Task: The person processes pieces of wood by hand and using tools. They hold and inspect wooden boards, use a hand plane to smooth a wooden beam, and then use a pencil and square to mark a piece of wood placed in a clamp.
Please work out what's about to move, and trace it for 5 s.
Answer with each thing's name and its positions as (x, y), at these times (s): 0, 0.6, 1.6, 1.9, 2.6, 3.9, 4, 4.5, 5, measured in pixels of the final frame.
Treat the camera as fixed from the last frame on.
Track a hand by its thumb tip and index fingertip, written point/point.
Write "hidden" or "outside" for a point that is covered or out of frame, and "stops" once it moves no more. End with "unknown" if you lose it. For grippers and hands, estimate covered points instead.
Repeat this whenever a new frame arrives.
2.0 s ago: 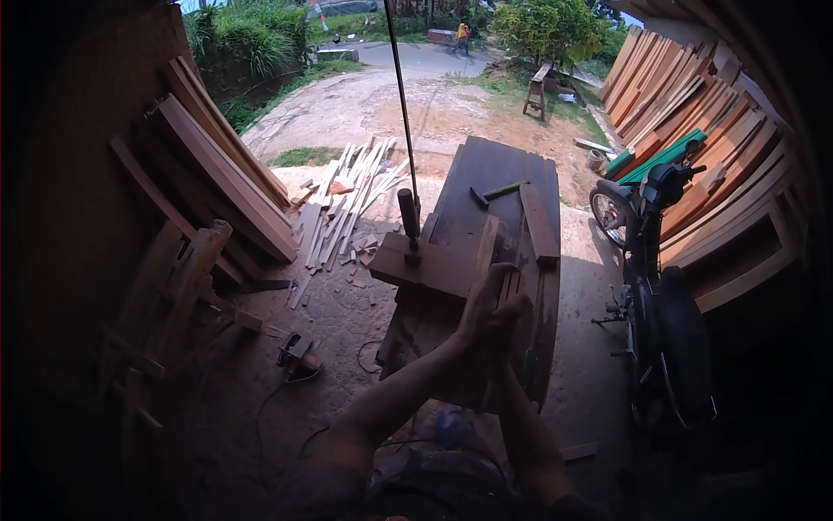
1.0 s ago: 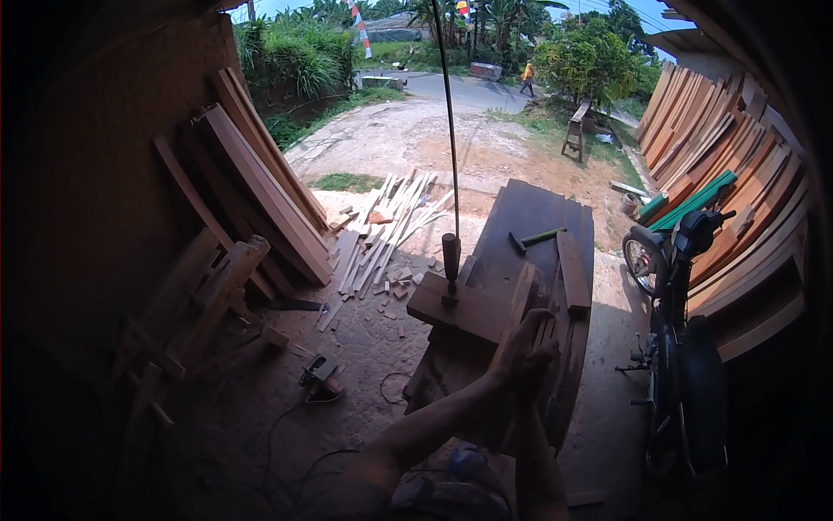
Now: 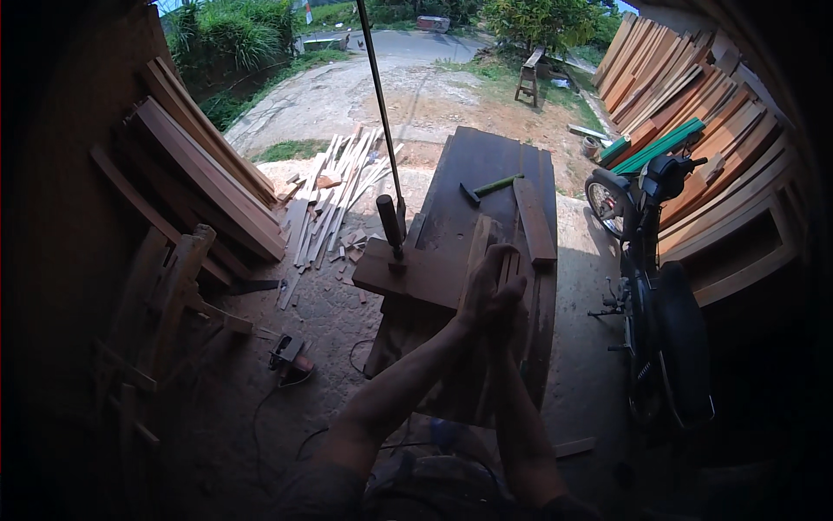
short grooved wooden board: (505, 287) (508, 269) (514, 244) (517, 233) (538, 186) hidden hidden hidden hidden
short reddish wooden board: (534, 220) (534, 220) (534, 220) (534, 220) (534, 220) (531, 223) (533, 225) (582, 295) (519, 301)
left hand: (519, 278)/(513, 255) (523, 259)/(515, 236) (527, 232)/(519, 211) (529, 219)/(521, 200) (545, 177)/(541, 154) (342, 351)/(326, 330) (341, 353)/(325, 332) (395, 321)/(380, 290) (542, 302)/(523, 241)
right hand: (499, 288)/(507, 288) (503, 270)/(518, 269) (505, 248)/(521, 248) (508, 239)/(519, 238) (528, 192)/(538, 176) (529, 253)/(549, 237) (526, 254)/(550, 235) (574, 314)/(566, 302) (481, 338)/(510, 293)

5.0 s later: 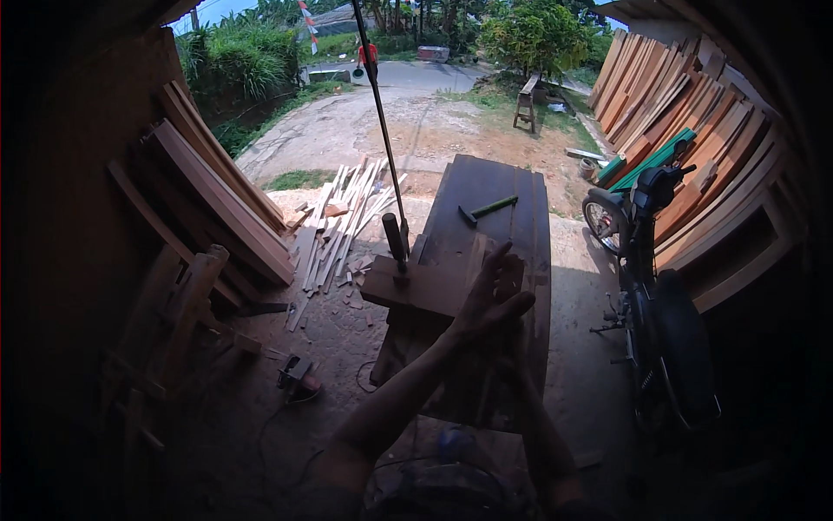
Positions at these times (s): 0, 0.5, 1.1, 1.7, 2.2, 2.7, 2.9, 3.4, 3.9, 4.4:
short reddish wooden board: (508, 302) (484, 322) (477, 327) (484, 318) (485, 318) (486, 308) (485, 307) (483, 314) (481, 323) (479, 324)
left hand: (525, 297)/(507, 247) (510, 314)/(498, 280) (506, 312)/(500, 281) (505, 313)/(501, 282) (506, 312)/(503, 281) (510, 303)/(503, 275) stops
right hand: (477, 341)/(502, 300) (482, 341)/(493, 315) (478, 327)/(496, 309) (479, 324)/(496, 309) (480, 322)/(495, 310) (482, 316)/(496, 305) (482, 316)/(495, 305) (482, 318)/(493, 309) (489, 321)/(498, 313) (495, 325)/(502, 318)

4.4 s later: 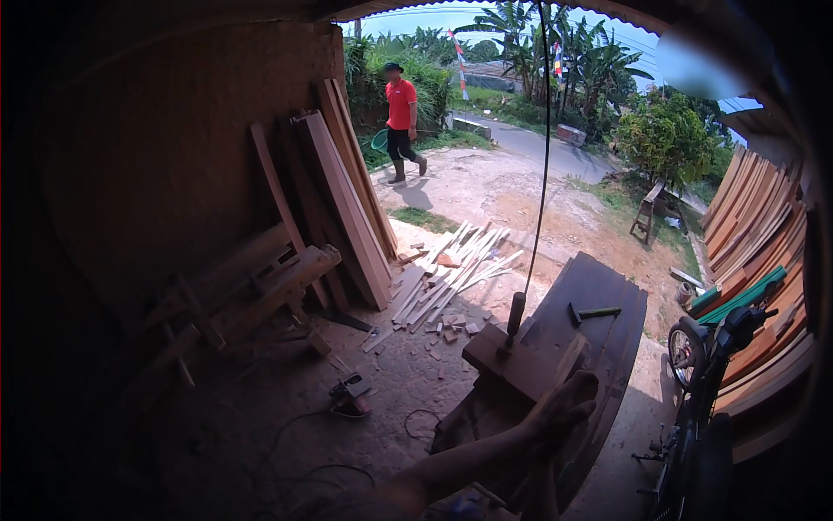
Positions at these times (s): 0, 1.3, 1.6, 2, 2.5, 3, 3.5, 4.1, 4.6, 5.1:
short reddish wooden board: (568, 414) (579, 402) (576, 399) (582, 398) (586, 388) (593, 380) (597, 373) (600, 368) (601, 364) (606, 357)
left hand: (591, 408)/(592, 382) (595, 398)/(598, 375) (595, 394)/(594, 371) (596, 392)/(598, 370) (602, 382)/(602, 360) (606, 373)/(606, 354) (611, 365)/(609, 346) (614, 358)/(613, 339) (615, 354)/(614, 336) (618, 344)/(617, 328)
right hand: (566, 421)/(574, 417) (563, 405)/(571, 397) (557, 406)/(567, 397) (558, 404)/(569, 396) (564, 397)/(576, 394) (570, 390)/(581, 385) (572, 385)/(589, 378) (580, 375)/(592, 370) (582, 374)/(593, 370) (585, 369)/(597, 363)

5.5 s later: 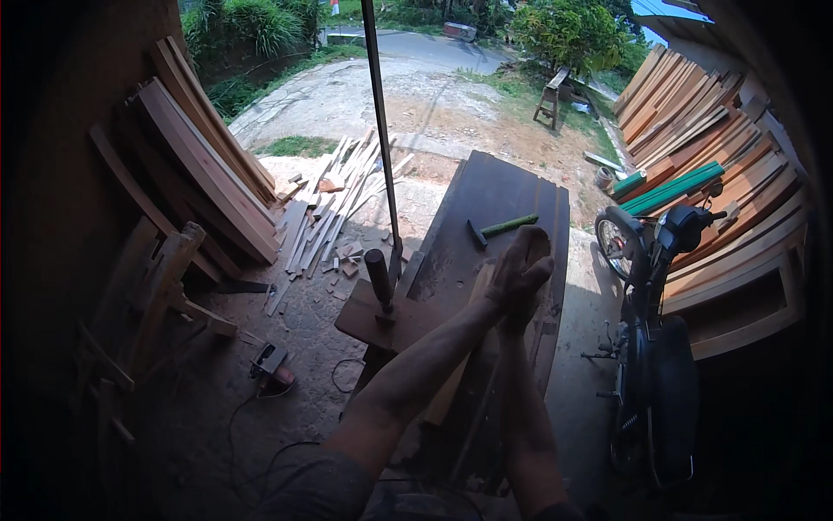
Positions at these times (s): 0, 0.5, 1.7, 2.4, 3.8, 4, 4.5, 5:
short reddish wooden board: (531, 268) (517, 256) (494, 393) (491, 396) (506, 357) (510, 350) (516, 336) (518, 320)
left hand: (547, 262)/(542, 238) (555, 279)/(556, 242) (515, 407)/(513, 359) (506, 411)/(507, 370) (522, 371)/(520, 330) (525, 361)/(523, 318) (530, 343)/(525, 305) (532, 328)/(526, 295)
right hand: (515, 275)/(533, 261) (531, 255)/(528, 237) (474, 381)/(486, 363) (476, 374)/(492, 369) (493, 349)/(497, 348) (495, 342)/(499, 342) (499, 326)/(503, 329) (499, 313)/(506, 319)

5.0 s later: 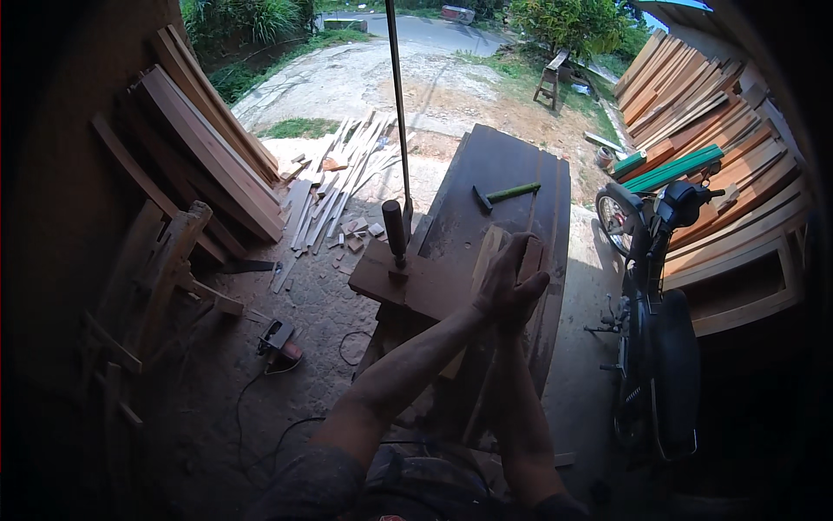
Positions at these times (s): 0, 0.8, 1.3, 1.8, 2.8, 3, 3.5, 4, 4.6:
short reddish wooden board: (527, 274) (537, 247) (552, 200) (653, 233) (286, 463) (288, 474) (295, 491) (282, 518) (275, 516)
left hand: (542, 274)/(535, 244) (550, 244)/(542, 219) (566, 197)/(557, 168) (729, 341)/(757, 241) (295, 470)/(291, 451) (292, 481)/(290, 466) (290, 495)/(295, 483) (265, 514)/(281, 507) (267, 516)/(279, 510)
right hand: (508, 270)/(515, 277) (516, 252)/(521, 253) (534, 210)/(545, 206) (586, 251)/(666, 187) (309, 488)/(296, 465) (319, 498)/(299, 468) (318, 496)/(308, 474) (397, 472)/(404, 458) (400, 476)/(405, 464)

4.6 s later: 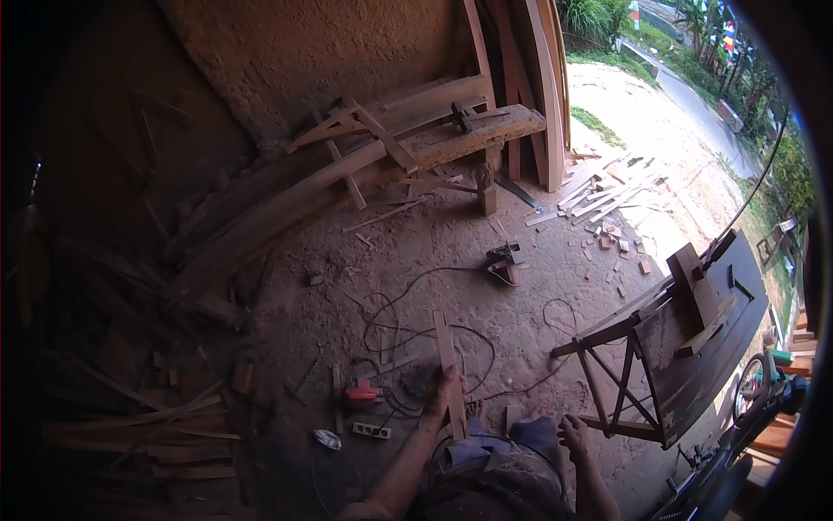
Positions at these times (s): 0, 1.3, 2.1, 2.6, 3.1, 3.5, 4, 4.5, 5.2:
short reddish wooden board: (450, 374) (476, 397) (411, 354) (428, 250) (445, 180) (446, 172) (442, 166) stops
wooden marking gauge: (463, 117) (463, 117) (463, 117) (463, 117) (463, 117) (469, 144) (451, 151) stops
left hand: (450, 367)/(456, 372) (469, 379)/(490, 386) (390, 352)/(417, 349) (418, 241)/(430, 245) (443, 170)/(439, 176) (440, 167)/(439, 170) (436, 155)/(436, 160) (437, 157)/(439, 166) (435, 152)/(439, 158)
right hand: (562, 419)/(564, 415) (504, 516)/(501, 516) (541, 403)/(541, 402) (504, 230)/(504, 231) (469, 133)/(479, 131) (454, 129)/(456, 130) (433, 130)/(436, 131) stops

